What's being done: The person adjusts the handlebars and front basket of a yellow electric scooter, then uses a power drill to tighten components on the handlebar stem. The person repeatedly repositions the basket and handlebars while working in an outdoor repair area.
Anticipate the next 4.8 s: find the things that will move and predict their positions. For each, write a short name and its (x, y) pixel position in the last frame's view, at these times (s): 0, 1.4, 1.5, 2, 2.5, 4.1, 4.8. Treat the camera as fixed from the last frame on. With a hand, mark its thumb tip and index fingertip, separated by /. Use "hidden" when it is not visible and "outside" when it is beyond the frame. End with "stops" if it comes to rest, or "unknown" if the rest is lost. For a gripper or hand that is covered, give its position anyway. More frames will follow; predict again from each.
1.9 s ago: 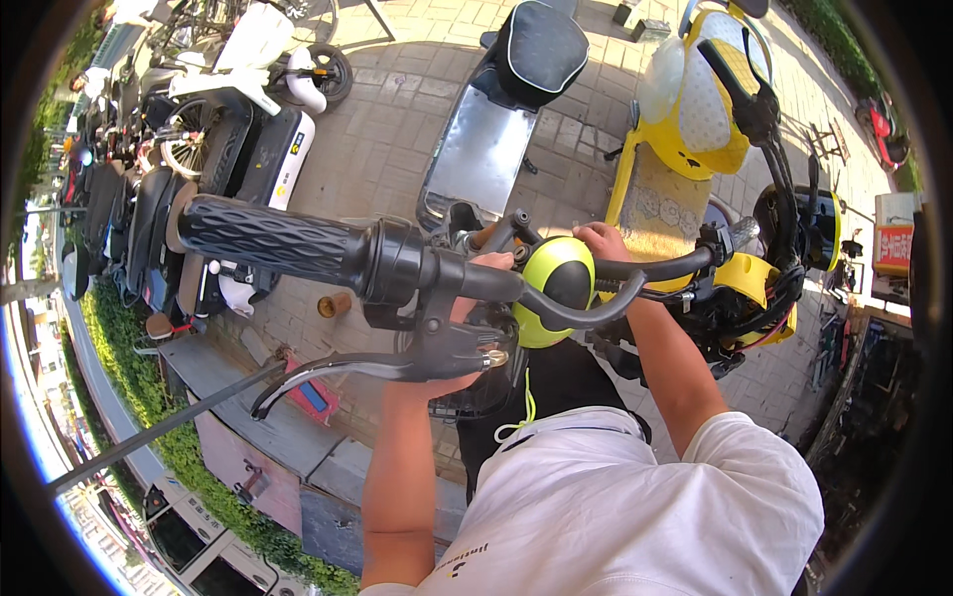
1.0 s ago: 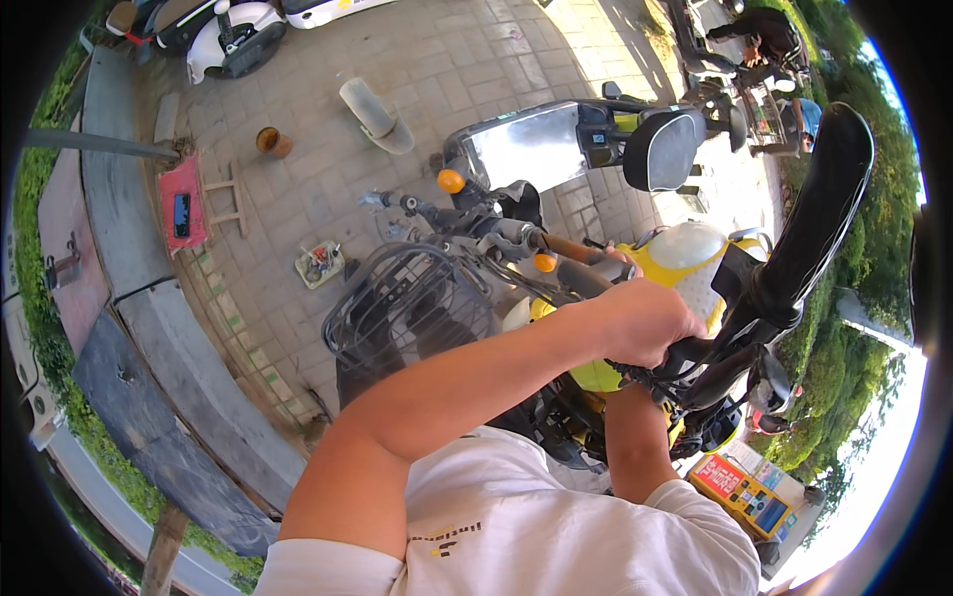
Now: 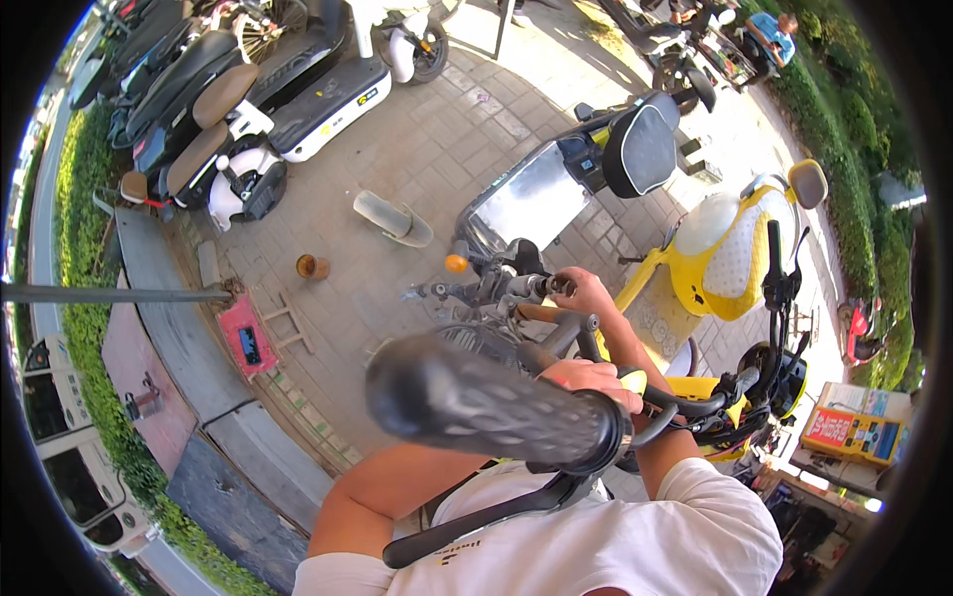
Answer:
black handlebar assembly with green headlight: (610, 395) (590, 415) (590, 414) (597, 410) (598, 403) (587, 398) (581, 400)
left hand: (606, 418)/(632, 407) (569, 432)/(600, 419) (568, 432)/(599, 418) (577, 427)/(607, 414) (572, 426)/(592, 401) (582, 399)/(595, 386) (578, 402)/(588, 384)
right hand: (553, 298)/(555, 276) (532, 293)/(540, 279) (531, 293)/(539, 279) (532, 289)/(544, 283) (536, 287)/(549, 273) (527, 286)/(543, 279) (527, 290)/(538, 274)

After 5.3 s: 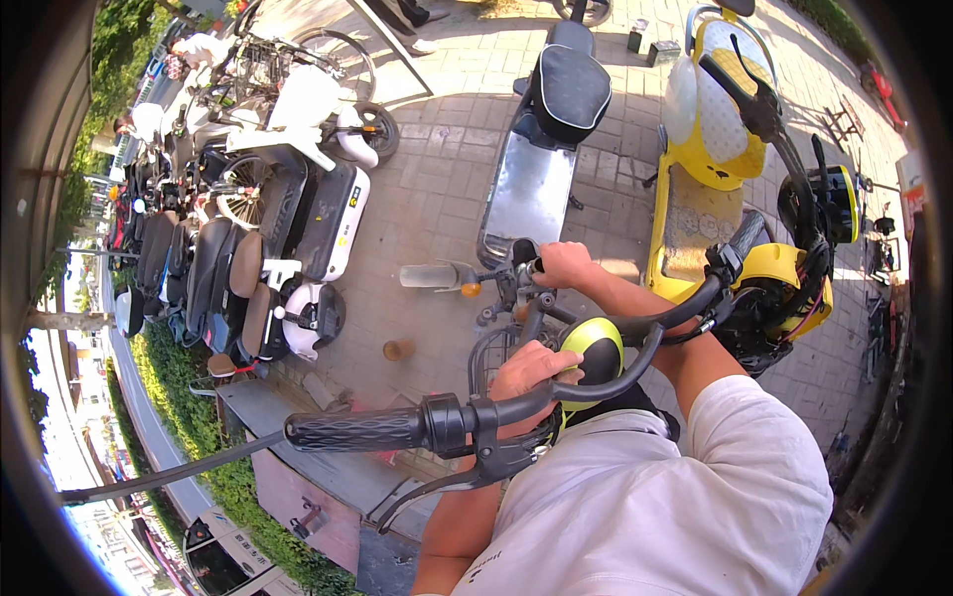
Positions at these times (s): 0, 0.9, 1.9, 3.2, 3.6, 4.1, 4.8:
left hand: (580, 378)/(581, 358) (578, 383)/(583, 361) (581, 358)/(578, 339) stops

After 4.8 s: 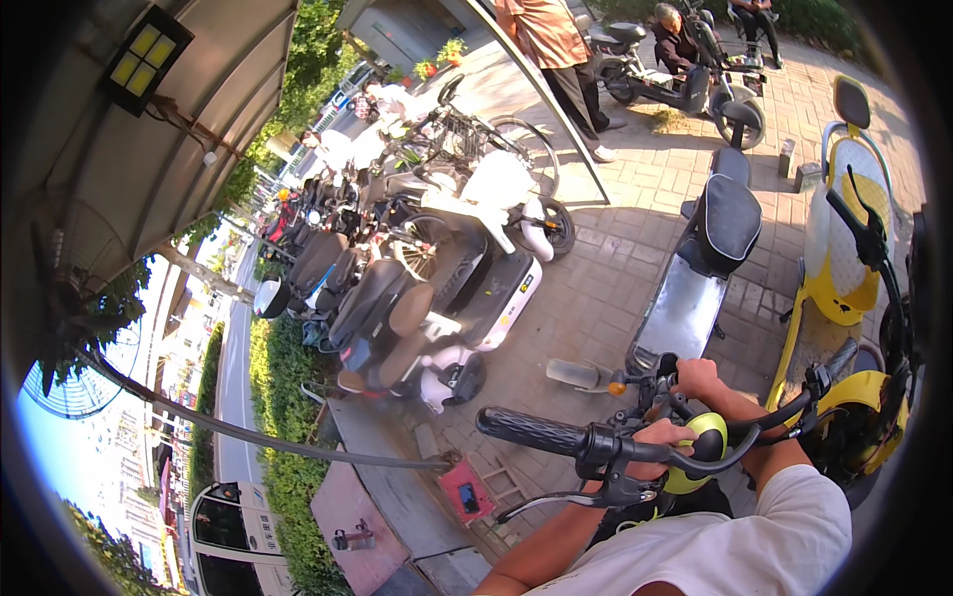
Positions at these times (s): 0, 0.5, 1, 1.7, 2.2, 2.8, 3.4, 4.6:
black handlebar assembly with green headlight: (694, 451) (693, 451) (694, 451) (696, 448) (696, 447) (695, 447) (688, 448) (723, 432)
left hand: (688, 453)/(694, 435) (688, 453)/(694, 435) (688, 452)/(694, 434) (692, 450)/(696, 433) (692, 450)/(697, 431) (693, 447)/(697, 428) (684, 459)/(692, 439) (709, 442)/(728, 420)
right hand: (674, 386)/(686, 379) (676, 387)/(687, 380) (673, 385)/(687, 378) (675, 385)/(689, 377) (678, 387)/(693, 380) (679, 385)/(690, 377) (674, 384)/(688, 381) (786, 360)/(774, 400)

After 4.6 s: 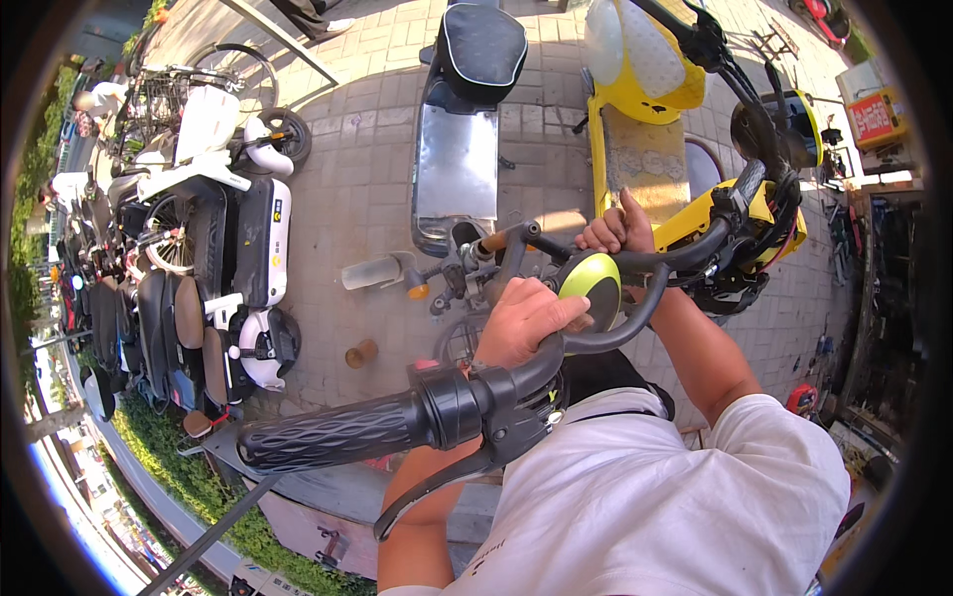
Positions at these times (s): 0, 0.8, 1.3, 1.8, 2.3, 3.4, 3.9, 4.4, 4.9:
black handlebar assembly with green headlight: (581, 305) (546, 296) (569, 363) (531, 389) (513, 413) (509, 410) (530, 380) (567, 365) (570, 352)
left hand: (571, 335)/(588, 306) (528, 299)/(533, 274) (566, 392)/(570, 365) (502, 407)/(474, 380) (486, 433)/(454, 410) (471, 415)/(473, 405) (491, 379)/(505, 368) (523, 394)/(518, 386) (557, 373)/(579, 368)
right hand: (623, 186)/(626, 237) (594, 170)/(603, 227) (612, 234)/(619, 290) (576, 266)/(585, 323) (578, 324)/(570, 331) (537, 420)/(538, 397) (560, 391)/(566, 364) (574, 386)/(584, 347) (577, 380)/(587, 342)

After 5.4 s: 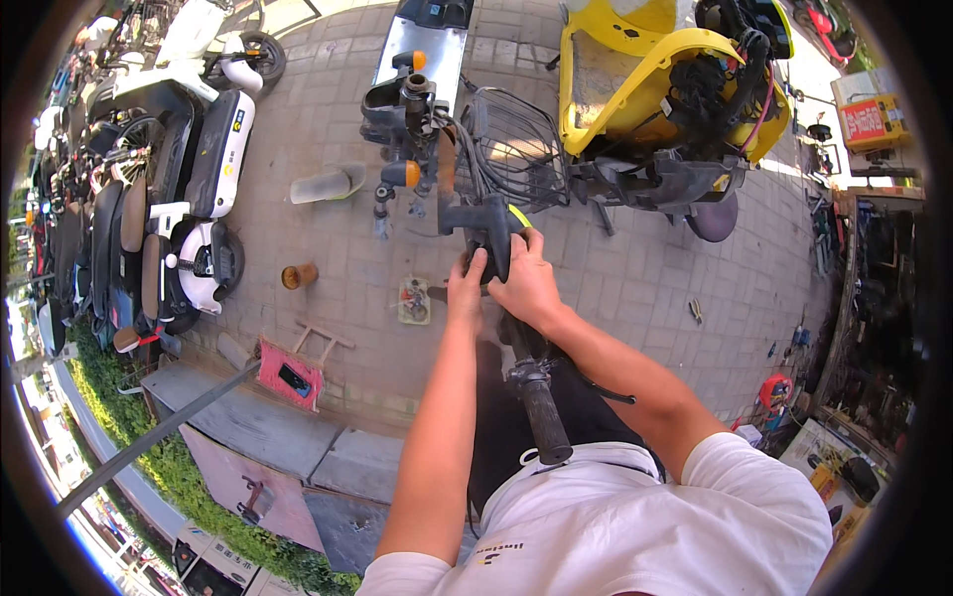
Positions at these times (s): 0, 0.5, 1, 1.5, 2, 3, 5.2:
black handlebar assembly with green headlight: (499, 246) (472, 257) (420, 266) (345, 276) (323, 266) (267, 191) hidden
black wire basket: (514, 149) (514, 149) (508, 174) (462, 220) (439, 229) (351, 211) hidden
left hand: (475, 245)/(478, 246) (472, 251)/(459, 259) (422, 270)/(407, 260) (341, 275)/(331, 261) (327, 255)/(318, 250) (268, 202)/(247, 192) unknown
right hand: (498, 280)/(515, 239) (458, 297)/(482, 253) (516, 190)/(539, 170) (483, 242)/(503, 217) (484, 242)/(503, 234) (354, 280)/(383, 270) (613, 235)/(627, 222)

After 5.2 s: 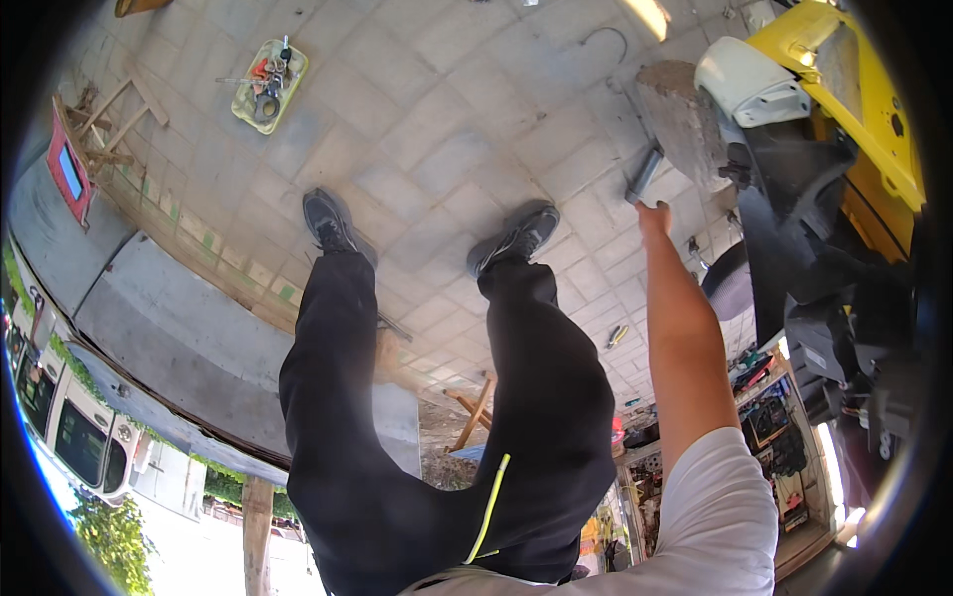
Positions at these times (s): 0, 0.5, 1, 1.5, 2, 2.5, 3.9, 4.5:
grey metal pipe: (643, 174) (645, 177) (582, 320) hidden hidden hidden hidden hidden
right hand: (633, 200)/(658, 202) (642, 166)/(653, 176) (523, 308)/(554, 278) unknown

